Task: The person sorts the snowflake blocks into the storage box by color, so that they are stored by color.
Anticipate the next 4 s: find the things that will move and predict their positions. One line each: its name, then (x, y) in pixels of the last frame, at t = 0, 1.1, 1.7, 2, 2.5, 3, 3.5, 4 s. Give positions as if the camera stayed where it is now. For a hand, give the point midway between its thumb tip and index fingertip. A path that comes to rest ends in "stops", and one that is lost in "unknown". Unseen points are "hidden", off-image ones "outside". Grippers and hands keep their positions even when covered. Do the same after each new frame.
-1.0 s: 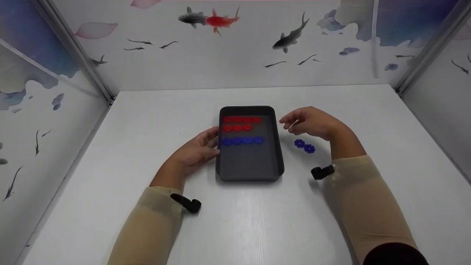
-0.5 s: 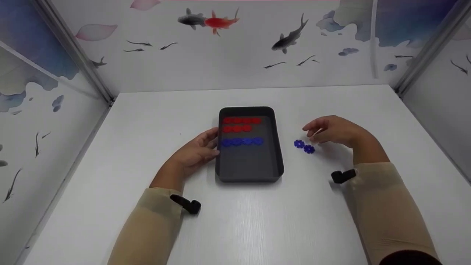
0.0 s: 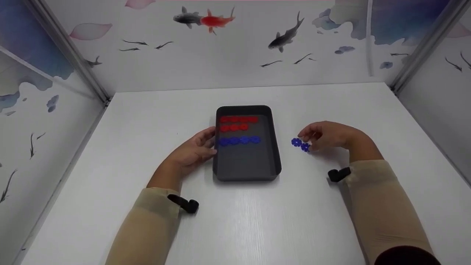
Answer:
blue snowflake block: (305, 147) (310, 144) (304, 136) (290, 133) (254, 126) (227, 135) (222, 147) (223, 152)
right hand: (308, 145) (314, 142) (308, 134) (293, 130) (258, 122) (231, 129) (226, 140) (229, 142)

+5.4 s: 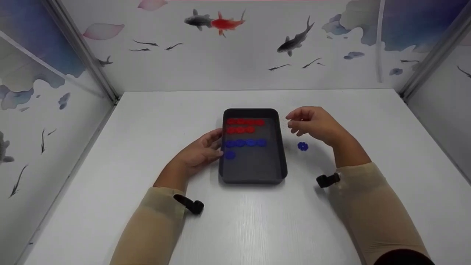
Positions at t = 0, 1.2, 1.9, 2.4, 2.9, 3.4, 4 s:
blue snowflake block: (302, 146) (302, 146) (305, 143) (300, 142) (280, 133) (249, 132) (232, 142)
right hand: (290, 124) (305, 144) (305, 145) (305, 139) (284, 131) (253, 129) (239, 138)

